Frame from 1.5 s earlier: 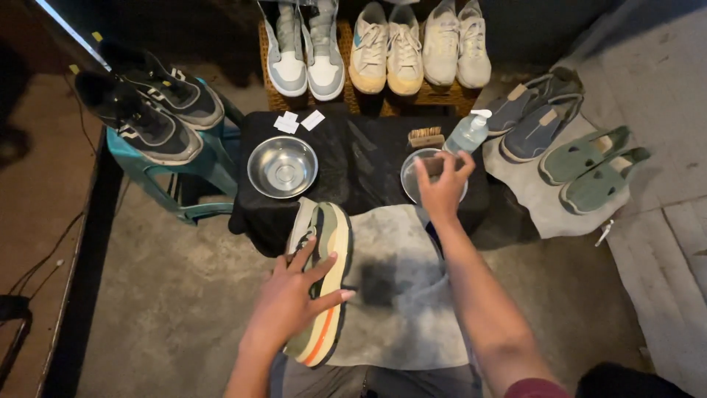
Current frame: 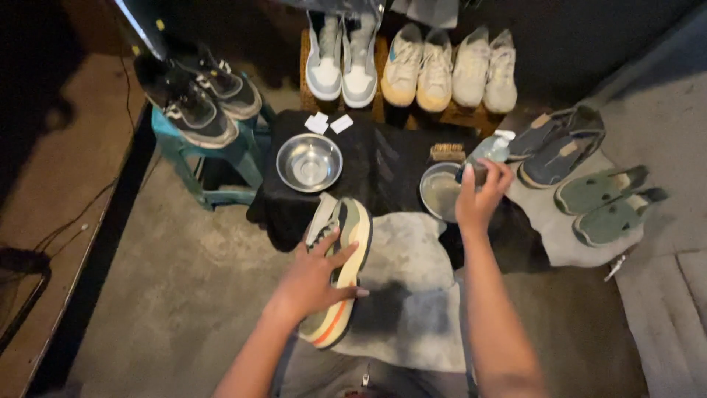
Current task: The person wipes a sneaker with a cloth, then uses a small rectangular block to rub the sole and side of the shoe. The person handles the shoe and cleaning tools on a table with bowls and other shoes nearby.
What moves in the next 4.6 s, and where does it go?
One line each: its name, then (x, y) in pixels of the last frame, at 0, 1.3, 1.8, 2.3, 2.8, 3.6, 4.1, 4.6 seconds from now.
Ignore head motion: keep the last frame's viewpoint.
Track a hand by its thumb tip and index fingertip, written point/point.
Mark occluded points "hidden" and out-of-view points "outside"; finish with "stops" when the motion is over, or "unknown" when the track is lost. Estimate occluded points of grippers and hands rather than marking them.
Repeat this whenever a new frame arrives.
dark rectangular block brush: (475, 175) (475, 171) (466, 175) (459, 184) (455, 191) (364, 248) (347, 297) (344, 309)
left hand: (363, 291)/(358, 243) (362, 296)/(356, 243) (362, 296)/(357, 244) (362, 297)/(356, 243) (360, 297)/(356, 245) (360, 304)/(339, 242) (339, 251)/(344, 241) (350, 252)/(354, 244)
right hand: (468, 168)/(478, 165) (460, 161)/(487, 159) (462, 161)/(468, 158) (446, 173)/(459, 175) (444, 178)/(448, 172) (346, 267)/(361, 236) (331, 327)/(339, 287) (327, 339)/(341, 298)

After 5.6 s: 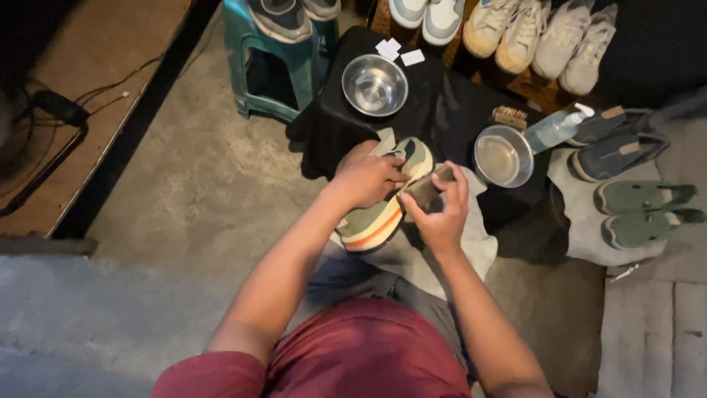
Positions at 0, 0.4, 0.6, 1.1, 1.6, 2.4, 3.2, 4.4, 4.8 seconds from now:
dark rectangular block brush: (425, 190) (422, 197) (378, 244) (402, 228) (414, 215) (421, 208) (402, 221) (406, 210) (412, 203)
right hand: (403, 197)/(432, 180) (398, 204)/(421, 180) (349, 276)/(361, 235) (375, 246)/(393, 213) (390, 220)/(413, 198) (394, 213)/(419, 190) (377, 223)/(401, 197) (380, 219)/(404, 181) (385, 208)/(410, 177)

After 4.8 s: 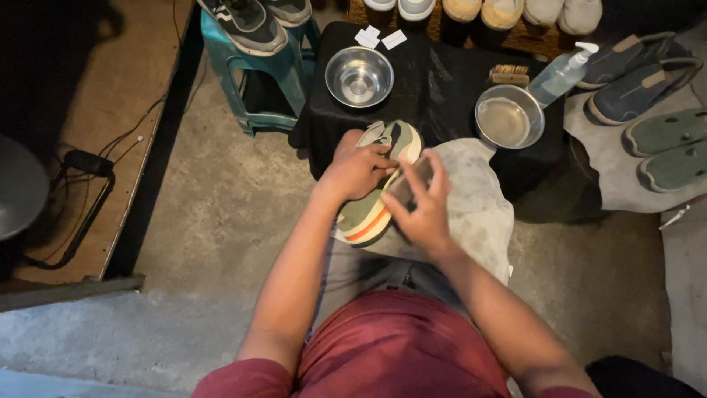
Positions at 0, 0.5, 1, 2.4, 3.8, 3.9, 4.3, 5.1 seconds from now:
dark rectangular block brush: (409, 186) (391, 214) (391, 225) (423, 181) (385, 227) (389, 224) (382, 232) (393, 226)
left hand: (390, 173)/(396, 168) (390, 176)/(402, 173) (391, 175)/(404, 172) (397, 169)/(411, 167) stops
right hand: (383, 196)/(400, 160) (368, 238)/(380, 187) (372, 263)/(372, 212) (398, 194)/(423, 156) (360, 254)/(374, 198) (368, 254)/(376, 199) (359, 261)/(367, 209) (365, 249)/(379, 204)

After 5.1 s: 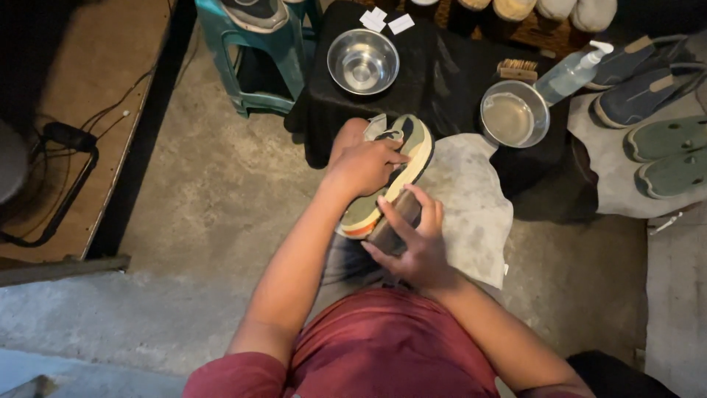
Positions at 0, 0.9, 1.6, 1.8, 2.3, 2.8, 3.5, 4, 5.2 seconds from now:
dark rectangular block brush: (393, 222) (407, 206) (392, 220) (424, 185) (400, 202) (379, 224) (398, 200) (390, 215) (411, 194)
right hand: (363, 245)/(380, 199) (380, 215)/(395, 180) (360, 243)/(377, 196) (395, 199)/(420, 162) (375, 219)/(392, 171) (352, 256)/(364, 202) (372, 214)/(393, 170) (361, 240)/(382, 188) (383, 217)/(404, 169)

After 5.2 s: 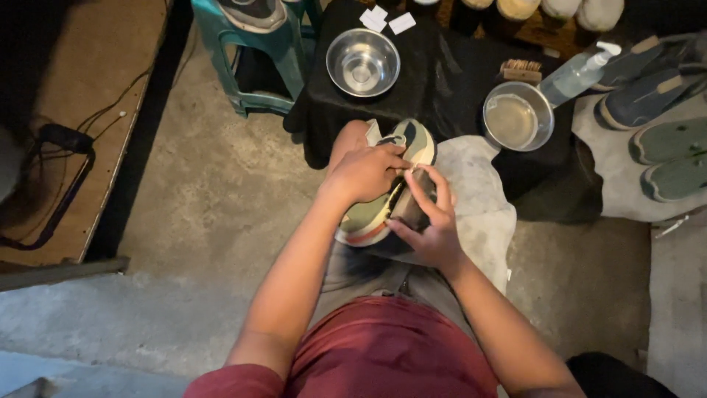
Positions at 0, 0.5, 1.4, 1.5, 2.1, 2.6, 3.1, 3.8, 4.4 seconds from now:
dark rectangular block brush: (412, 201) (431, 185) (442, 175) (424, 194) (411, 220) (428, 191) (440, 193) (415, 189) (396, 215)
left hand: (395, 168)/(411, 169) (401, 167)/(416, 170) (399, 174)/(411, 176) (401, 176)/(410, 176) (403, 174)/(412, 175) (406, 170)/(415, 168) (396, 165)/(406, 159) stops
right hand: (382, 225)/(405, 175) (403, 202)/(424, 166) (416, 186)/(443, 149) (400, 202)/(428, 166) (387, 250)/(403, 197) (407, 216)/(426, 170) (419, 224)/(444, 162) (397, 202)/(413, 166) (384, 223)/(384, 199)

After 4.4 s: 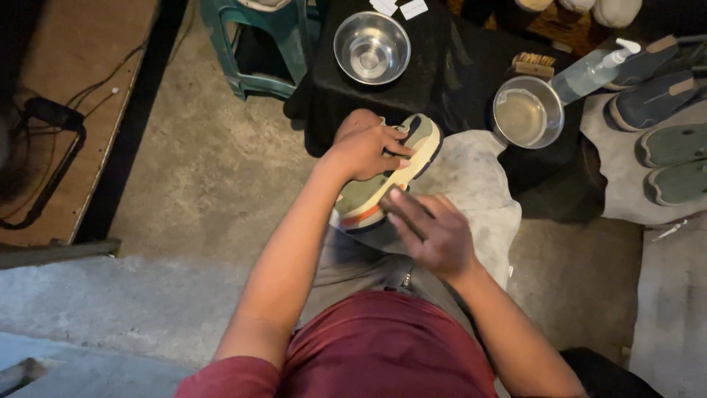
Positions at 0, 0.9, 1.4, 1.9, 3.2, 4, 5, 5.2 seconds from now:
dark rectangular block brush: (404, 210) (391, 221) (418, 198) (426, 193) (394, 231) (392, 231) (428, 189) (385, 236)
left hand: (403, 162)/(415, 152) (408, 163)/(414, 155) (410, 163)/(415, 154) stops
right hand: (391, 219)/(393, 194) (378, 235)/(375, 217) (402, 206)/(402, 184) (408, 206)/(413, 186) (367, 239)/(384, 218) (368, 243)/(385, 223) (412, 182)/(424, 179) (352, 246)/(369, 231)

